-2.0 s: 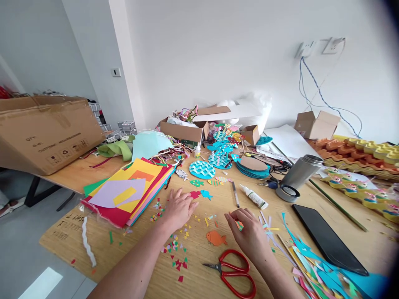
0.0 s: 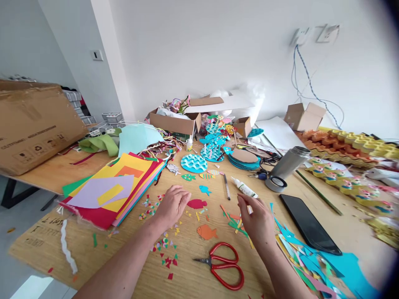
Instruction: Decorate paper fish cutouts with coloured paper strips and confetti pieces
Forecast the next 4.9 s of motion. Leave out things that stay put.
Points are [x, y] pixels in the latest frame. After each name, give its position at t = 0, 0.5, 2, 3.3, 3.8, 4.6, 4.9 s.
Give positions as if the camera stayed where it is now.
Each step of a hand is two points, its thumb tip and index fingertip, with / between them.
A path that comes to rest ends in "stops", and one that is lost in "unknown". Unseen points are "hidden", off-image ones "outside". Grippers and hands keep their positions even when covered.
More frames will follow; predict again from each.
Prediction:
white glue tube: [245, 189] [245, 189] [246, 190] [211, 184] [208, 186] [204, 190] [202, 190]
left hand: [191, 194]/[195, 197] [160, 175]/[166, 171] [176, 191]/[180, 184] [193, 209]/[195, 206] [181, 205]/[189, 204] [178, 208]/[191, 204] [178, 209]/[191, 204]
right hand: [239, 199]/[237, 199] [244, 198]/[245, 197] [243, 191]/[244, 189] [213, 179]/[212, 182] [206, 183]/[209, 186] [199, 189]/[204, 190] [198, 191]/[202, 190]

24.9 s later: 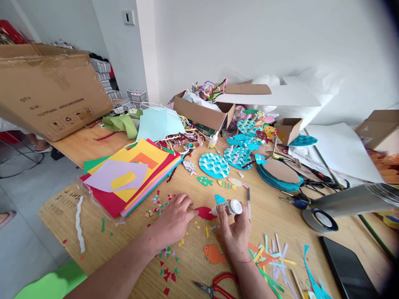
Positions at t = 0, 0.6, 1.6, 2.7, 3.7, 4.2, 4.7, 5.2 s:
white glue tube: [229, 208] [229, 208] [265, 203] [282, 214] stops
slim grey pen: [249, 203] [249, 203] hidden hidden [238, 238] [232, 239] [236, 238] [233, 236]
left hand: [187, 217]/[199, 216] [187, 217]/[199, 216] [184, 217]/[201, 216] [186, 218]/[200, 219] [190, 221]/[202, 220] [191, 222]/[202, 224] stops
right hand: [221, 207]/[226, 209] [221, 207]/[226, 208] [266, 200]/[264, 203] [251, 205]/[249, 197] [230, 230]/[225, 227] [222, 231]/[221, 237] [227, 229]/[227, 236] [224, 228]/[223, 235]

